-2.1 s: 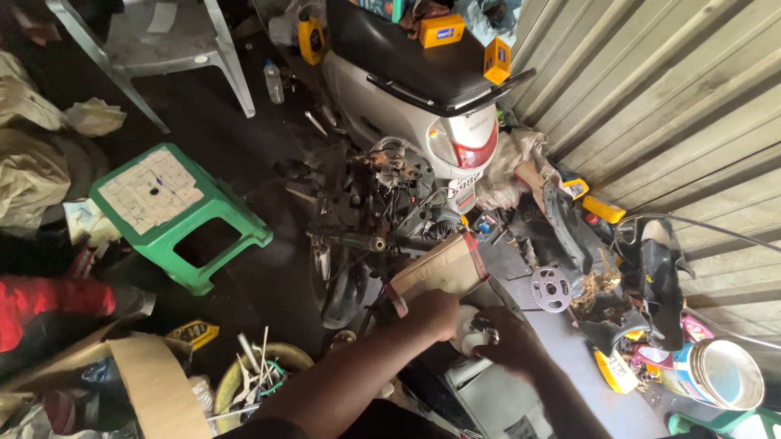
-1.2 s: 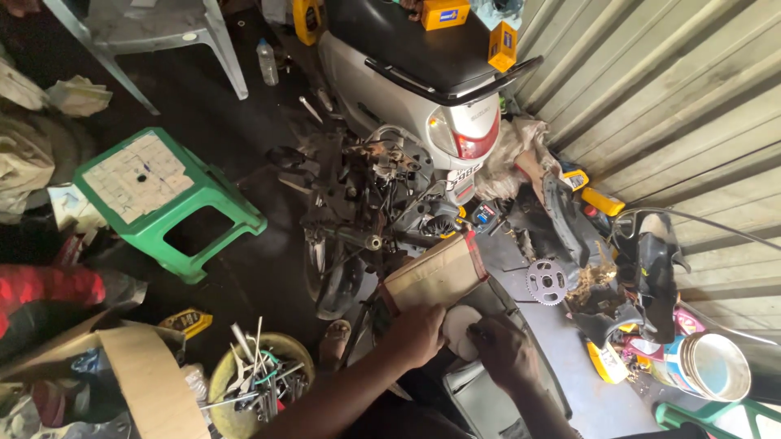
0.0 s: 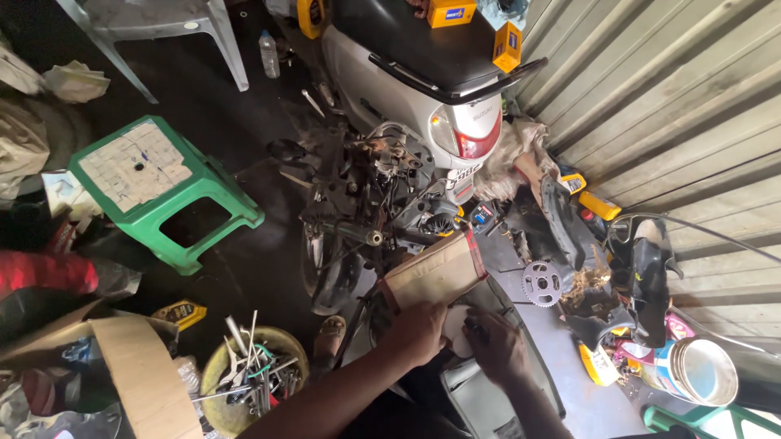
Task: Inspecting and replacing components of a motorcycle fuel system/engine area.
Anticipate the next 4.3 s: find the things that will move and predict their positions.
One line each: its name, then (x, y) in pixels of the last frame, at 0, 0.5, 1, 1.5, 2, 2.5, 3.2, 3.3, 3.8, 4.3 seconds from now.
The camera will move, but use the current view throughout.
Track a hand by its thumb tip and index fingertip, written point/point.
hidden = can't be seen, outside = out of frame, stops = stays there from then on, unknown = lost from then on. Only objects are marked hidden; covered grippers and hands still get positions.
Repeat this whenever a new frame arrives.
shiny silver fuel cap with keys: (461, 329) (460, 325) (462, 324) (484, 317) (472, 316) (467, 318) (461, 311) (461, 310) (463, 315) (462, 320)
left hand: (448, 343)/(439, 321) (438, 307)/(438, 298) (440, 293)/(438, 285) (447, 293)/(441, 286) (449, 303)/(445, 289) (450, 325)/(462, 292) (451, 331)/(459, 286) (450, 330)/(459, 285) (448, 331)/(459, 295) (440, 325)/(461, 299)
right hand: (466, 328)/(472, 316) (469, 329)/(473, 303) (474, 322)/(479, 314) (497, 317)/(503, 305) (479, 319)/(487, 304) (474, 317)/(482, 305) (471, 314)/(477, 303) (470, 315)/(474, 303) (481, 313)/(477, 296) (484, 323)/(497, 310)

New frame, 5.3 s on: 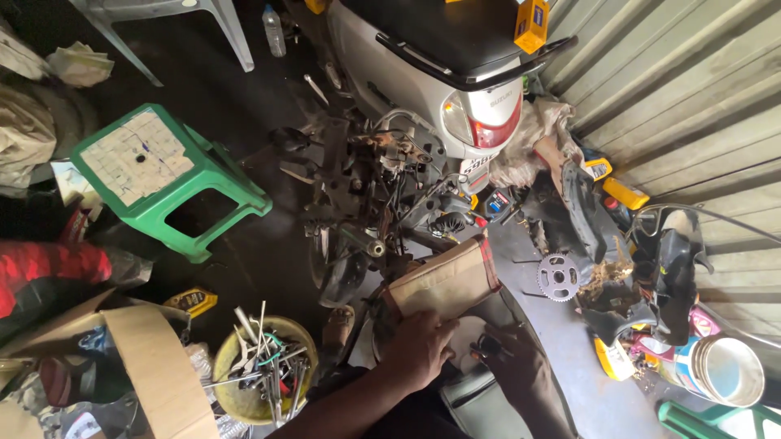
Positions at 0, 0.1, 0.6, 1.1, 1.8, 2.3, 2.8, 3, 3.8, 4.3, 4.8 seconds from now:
shiny silver fuel cap with keys: (470, 341) (468, 339) (475, 340) (471, 344) (468, 344) (467, 327) (476, 320) (475, 319) (477, 318) (560, 351) (570, 415)
left hand: (454, 356)/(457, 323) (454, 353)/(459, 319) (454, 346)/(474, 317) (457, 336)/(478, 318) (450, 312)/(447, 312) (448, 325)/(448, 295) (453, 320)/(447, 307) (457, 322)/(450, 305) (464, 312)/(456, 303) (463, 309)/(462, 298) (453, 339)/(458, 327)
right hand: (479, 353)/(486, 326) (482, 349)/(490, 323) (500, 335)/(497, 327) (491, 336)/(513, 325) (484, 325)/(504, 326) (486, 322)/(498, 315) (482, 323)/(494, 324) (479, 322)/(490, 323) (486, 315)/(492, 315) (591, 365)/(568, 361) (581, 434)/(592, 418)

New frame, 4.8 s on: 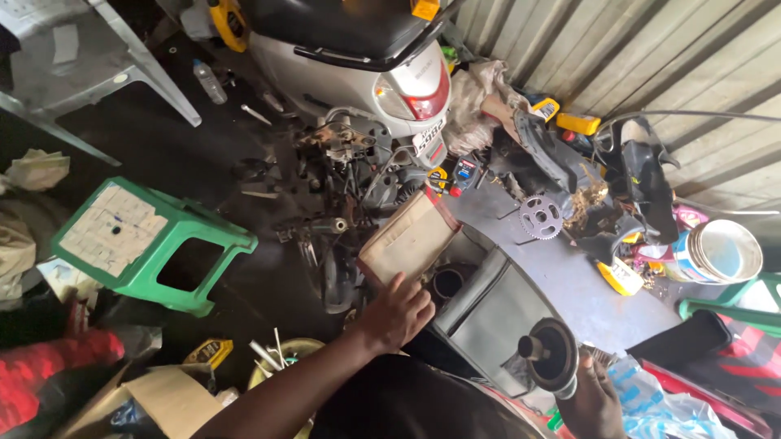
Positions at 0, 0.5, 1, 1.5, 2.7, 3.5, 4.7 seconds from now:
shiny silver fuel cap with keys: (552, 355) (546, 365) (505, 376) (504, 366) (463, 298) (461, 295) (456, 303)
black tank cover with pouch and beige flap: (498, 316) (505, 288) (514, 284) (526, 285) (514, 262) (512, 256) (491, 276)
left hand: (427, 320)/(429, 307) (430, 264)/(436, 255) (454, 267)/(458, 253) (475, 272)/(492, 245) (484, 273)/(494, 248) (486, 279)/(498, 248) (449, 317)/(445, 276)
right hand: (565, 369)/(571, 351) (578, 371)/(553, 358) (533, 370)/(514, 375) (532, 361)/(514, 367) (469, 300)/(472, 294) (481, 299)/(481, 300) (467, 310)/(468, 300)

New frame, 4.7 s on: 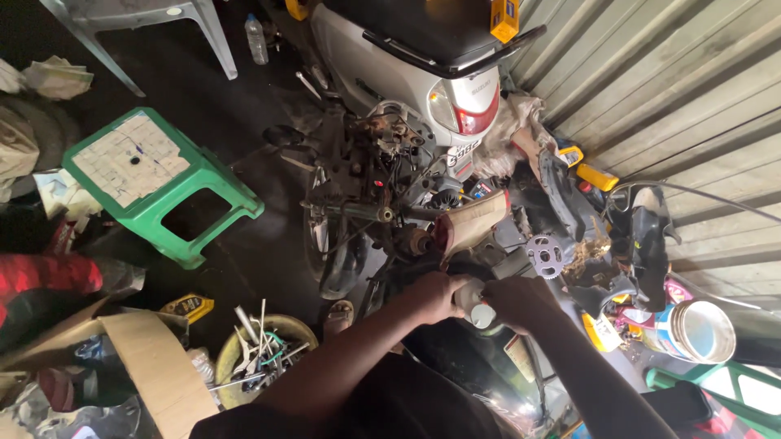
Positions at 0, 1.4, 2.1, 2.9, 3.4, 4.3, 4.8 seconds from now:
shiny silver fuel cap with keys: (476, 304) hidden hidden (501, 316) (500, 309) (501, 308) (490, 305)
left hand: (465, 315)/(469, 275) (374, 268)/(400, 245) (437, 309)/(462, 294) (486, 324)/(504, 289) (493, 311)/(501, 293) (447, 297)/(450, 292) (410, 301)/(409, 294)
right hand: (487, 312)/(489, 303) (396, 297)/(396, 286) (422, 346)/(428, 351) (504, 313)/(511, 309) (516, 313)/(519, 317) (512, 303)/(510, 308) (503, 310)/(501, 307)

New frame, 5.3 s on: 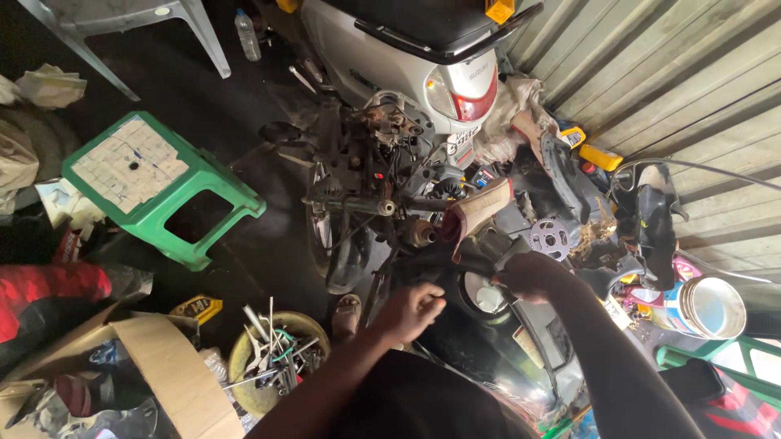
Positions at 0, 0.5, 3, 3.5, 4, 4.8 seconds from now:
shiny silver fuel cap with keys: (484, 290) (481, 300) hidden (535, 382) (557, 389) (553, 414)
left hand: (443, 302)/(440, 295) (473, 290)/(475, 291) unknown
right hand: (493, 282)/(496, 284) (487, 278)/(503, 290) outside (600, 373)/(601, 369) unknown

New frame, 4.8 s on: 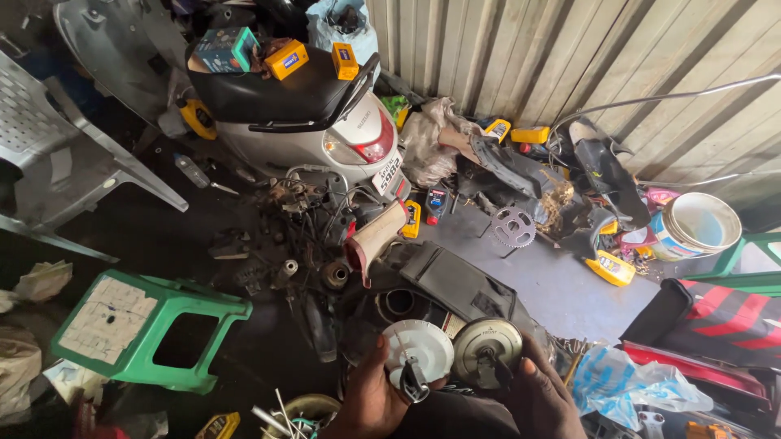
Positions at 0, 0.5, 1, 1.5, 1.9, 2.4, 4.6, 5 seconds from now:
shiny silver fuel cap with keys: (416, 354) (412, 357) (393, 363) (299, 378) (308, 375) (350, 370) hidden (359, 399)
old tarnished fuel cap with key: (487, 354) (484, 356) (460, 364) (410, 314) (429, 307) (488, 348) (486, 379) (478, 394)
left hand: (377, 341)/(415, 328) (373, 343)/(413, 333) (360, 348)/(392, 343) (261, 380)/(295, 361) (272, 373)/(308, 356) (315, 354)/(350, 346) unknown
right hand: (533, 360)/(506, 328) (528, 362)/(504, 331) (460, 357)/(456, 337) (405, 312)/(415, 293) (427, 304)/(435, 276) (486, 331)/(455, 322) (490, 347)/(455, 348) (476, 360)/(443, 369)

